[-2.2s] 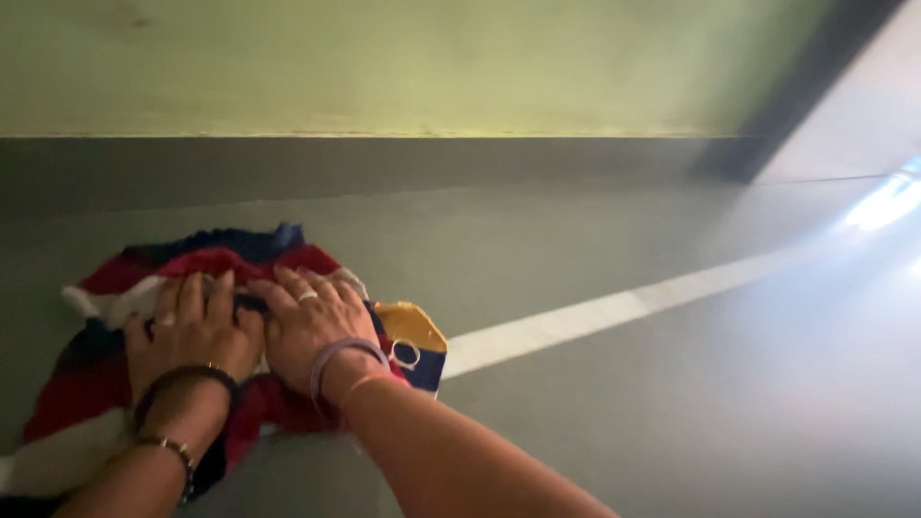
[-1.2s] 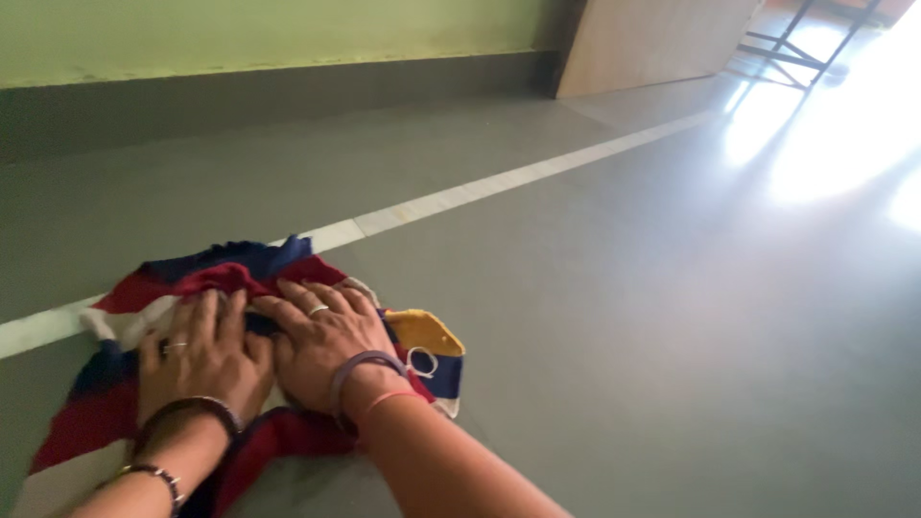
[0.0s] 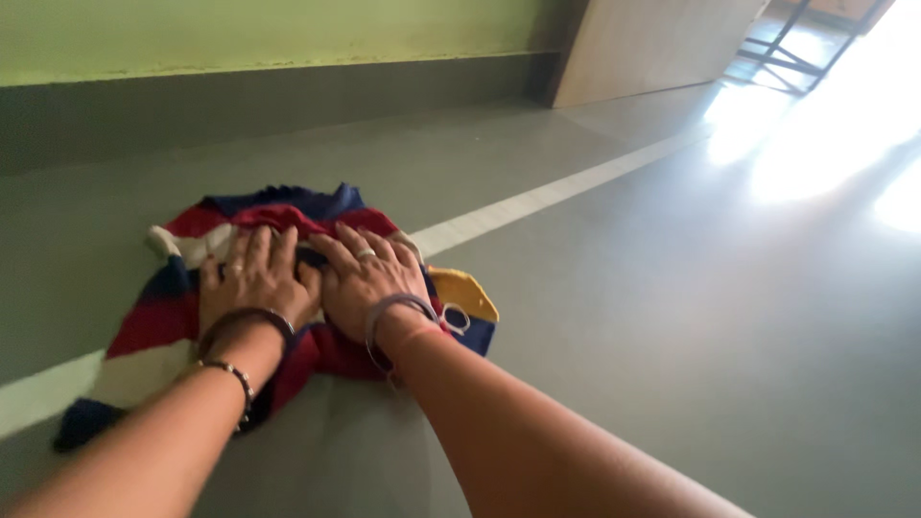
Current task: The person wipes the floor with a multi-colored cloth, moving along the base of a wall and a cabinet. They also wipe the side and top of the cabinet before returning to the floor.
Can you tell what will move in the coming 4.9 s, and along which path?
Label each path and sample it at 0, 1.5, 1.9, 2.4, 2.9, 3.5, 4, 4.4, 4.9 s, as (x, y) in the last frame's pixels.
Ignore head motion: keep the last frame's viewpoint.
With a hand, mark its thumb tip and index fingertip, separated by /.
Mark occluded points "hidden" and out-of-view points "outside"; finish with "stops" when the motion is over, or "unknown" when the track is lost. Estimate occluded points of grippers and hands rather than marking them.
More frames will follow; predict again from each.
red, navy and white striped cloth: (288, 302) (295, 297) (313, 307) (334, 300) (309, 310) (305, 302) (306, 291) (305, 303) (309, 293)
left hand: (305, 266)/(283, 221) (319, 259)/(303, 217) (336, 277)/(325, 230) (352, 275)/(339, 227) (328, 274)/(310, 229) (325, 268)/(314, 221) stops
right hand: (322, 269)/(316, 233) (328, 262)/(327, 231) (343, 275)/(344, 239) (359, 267)/(358, 230) (339, 276)/(333, 242) (332, 270)/(335, 232) stops

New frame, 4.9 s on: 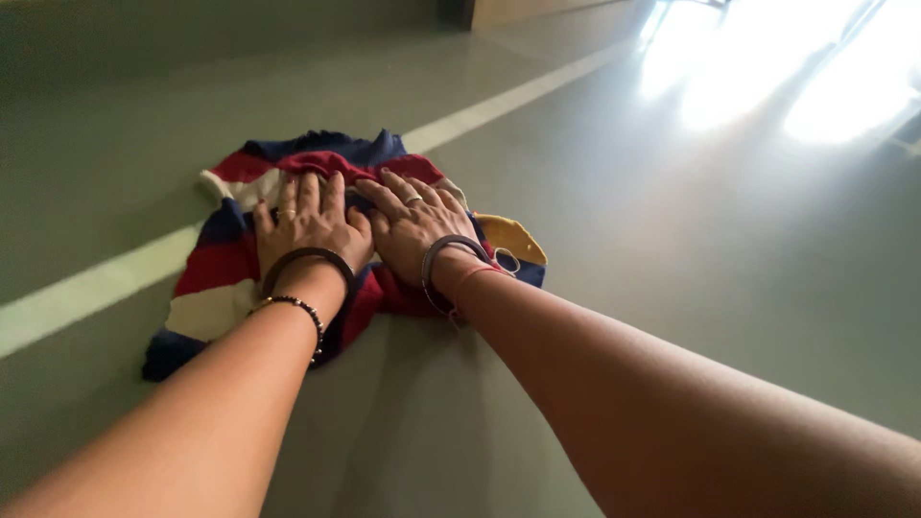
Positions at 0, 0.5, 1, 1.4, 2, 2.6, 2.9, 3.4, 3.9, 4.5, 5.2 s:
red, navy and white striped cloth: (343, 245) (342, 257) (346, 259) (342, 252) (346, 255) (357, 246) (338, 236) (325, 242) (320, 222) (269, 233) (353, 228)
left hand: (353, 214)/(332, 172) (358, 229)/(345, 183) (364, 227)/(348, 184) (358, 217)/(341, 178) (357, 222)/(344, 180) (360, 219)/(344, 178) (350, 213)/(334, 171) (319, 208)/(307, 170) (303, 201)/(279, 137) (264, 235)/(236, 226) (360, 204)/(344, 201)
right hand: (371, 214)/(362, 179) (376, 226)/(382, 189) (380, 225)/(381, 191) (377, 213)/(375, 184) (377, 211)/(380, 181) (386, 209)/(381, 177) (374, 203)/(366, 174) (346, 203)/(338, 170) (334, 214)/(311, 156) (292, 215)/(267, 184) (391, 182)/(389, 168)

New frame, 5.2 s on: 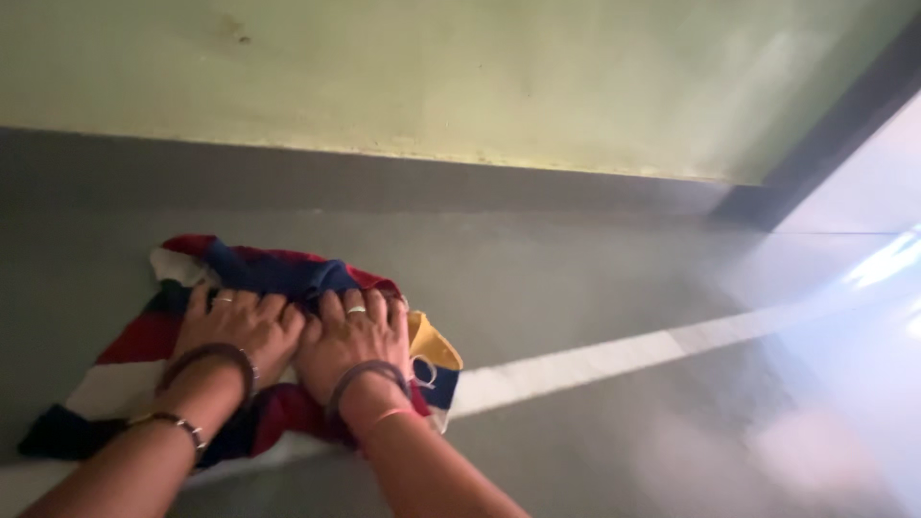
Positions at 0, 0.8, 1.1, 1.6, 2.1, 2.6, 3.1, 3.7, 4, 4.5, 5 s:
red, navy and white striped cloth: (266, 357) (211, 356) (162, 302) (161, 299) (177, 319) (166, 304) (127, 308) (155, 340) (166, 352) (141, 330) (32, 332)
left hand: (287, 329)/(283, 320) (206, 349)/(201, 325) (153, 290)/(145, 275) (161, 267)/(137, 278) (177, 276)/(143, 290) (173, 257)/(143, 273) (146, 269)/(145, 274) (170, 284)/(142, 297) (179, 292)/(149, 308) (164, 299)/(168, 295) (45, 301)/(68, 275)
right hand: (311, 315)/(330, 295) (240, 309)/(254, 276) (184, 251)/(202, 225) (187, 247)/(201, 226) (193, 279)/(213, 262) (194, 255)/(207, 243) (166, 263)/(183, 249) (190, 290)/(213, 268) (195, 296)/(211, 280) (185, 276)/(214, 255) (70, 263)/(127, 231)

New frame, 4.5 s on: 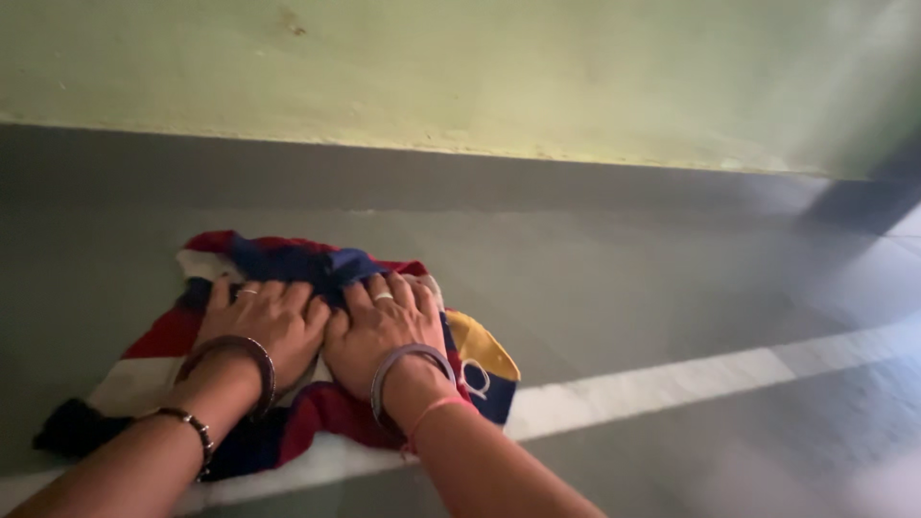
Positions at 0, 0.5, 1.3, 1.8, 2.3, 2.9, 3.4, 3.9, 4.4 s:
red, navy and white striped cloth: (295, 357) (208, 362) (102, 480) hidden hidden hidden hidden hidden hidden
left hand: (311, 325)/(308, 318) (215, 330)/(226, 301) (56, 359)/(20, 369) unknown
right hand: (338, 307)/(353, 281) (244, 299)/(279, 261) (102, 423)/(110, 373) unknown

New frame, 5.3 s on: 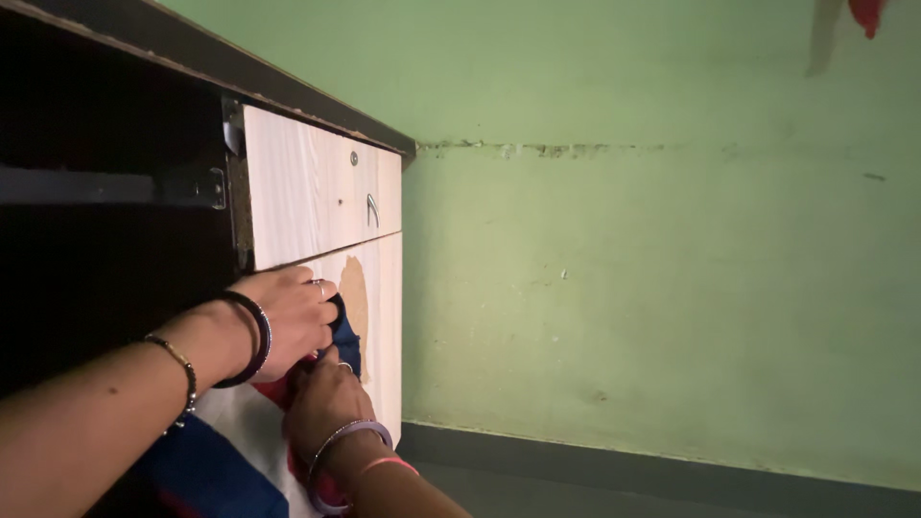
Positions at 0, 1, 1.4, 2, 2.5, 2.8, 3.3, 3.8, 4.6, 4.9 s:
red, navy and white striped cloth: (266, 414) (102, 362) (1, 329) outside outside outside outside outside outside outside
left hand: (300, 351)/(300, 345) (101, 291)/(113, 283) outside outside outside outside outside outside outside outside
right hand: (298, 382)/(323, 370) (162, 288)/(201, 264) (54, 254)/(91, 209) outside outside outside outside outside outside outside

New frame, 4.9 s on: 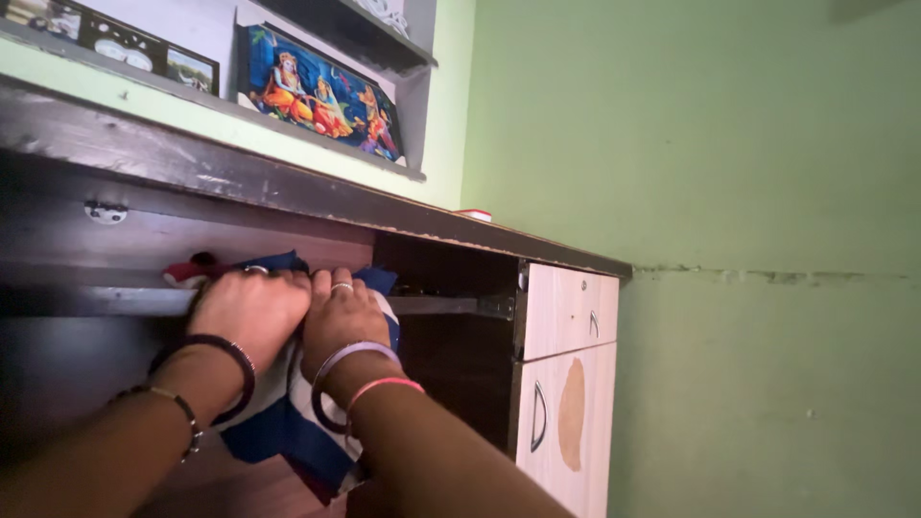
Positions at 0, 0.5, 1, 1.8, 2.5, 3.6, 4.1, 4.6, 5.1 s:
red, navy and white striped cloth: (288, 363) (243, 349) (150, 344) (314, 357) (340, 367) (366, 397) (461, 428) (504, 475) (526, 466)
left hand: (283, 297)/(284, 295) (227, 273)/(234, 261) (138, 270)/(136, 255) (318, 299)/(318, 295) (349, 310)/(350, 309) (381, 350)/(381, 322) (474, 397)/(454, 345) (513, 468)/(501, 441) (538, 455)/(525, 457)
right hand: (320, 335)/(326, 274) (247, 317)/(268, 254) (172, 289)/(183, 242) (347, 315)/(348, 277) (368, 322)/(372, 288) (417, 369)/(410, 327) (498, 393)/(489, 364) (527, 458)/(530, 428) (540, 433)/(540, 415)

